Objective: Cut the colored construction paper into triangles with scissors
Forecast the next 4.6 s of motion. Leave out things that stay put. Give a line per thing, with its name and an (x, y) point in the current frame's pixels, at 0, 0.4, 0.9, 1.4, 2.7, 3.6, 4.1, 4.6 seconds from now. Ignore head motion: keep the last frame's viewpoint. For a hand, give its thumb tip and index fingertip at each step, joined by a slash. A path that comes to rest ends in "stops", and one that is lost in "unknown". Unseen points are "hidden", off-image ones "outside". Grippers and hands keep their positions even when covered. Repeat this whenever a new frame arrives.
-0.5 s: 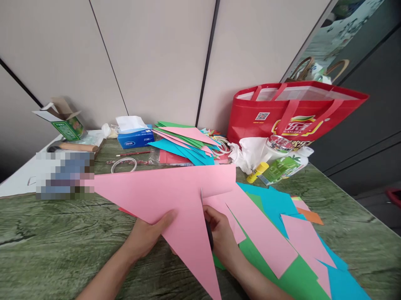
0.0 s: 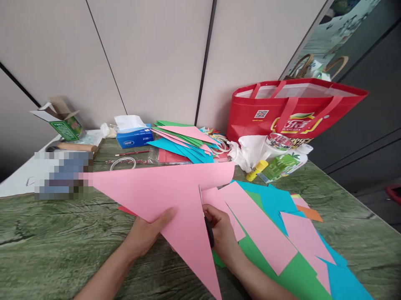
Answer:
large pink paper triangle: (171, 203) (173, 205) (175, 208) (175, 208) (176, 210) (175, 210) (178, 215) (178, 215)
pink paper offcut strip: (217, 176) (217, 175) (221, 179) (220, 178) (224, 182) (221, 180) (224, 185) (219, 184)
left hand: (171, 208)/(171, 202) (166, 200)/(165, 187) (168, 205)/(167, 192) (169, 202)/(166, 188) (172, 209)/(172, 199) (173, 210)/(173, 200) (174, 212)/(176, 204) (174, 212)/(176, 205)
right hand: (191, 227)/(192, 218) (191, 226)/(190, 214) (191, 225)/(193, 210) (191, 224)/(193, 213) (193, 219)/(195, 209) (195, 219)/(195, 209) (196, 218)/(198, 208) (200, 213)/(199, 210)

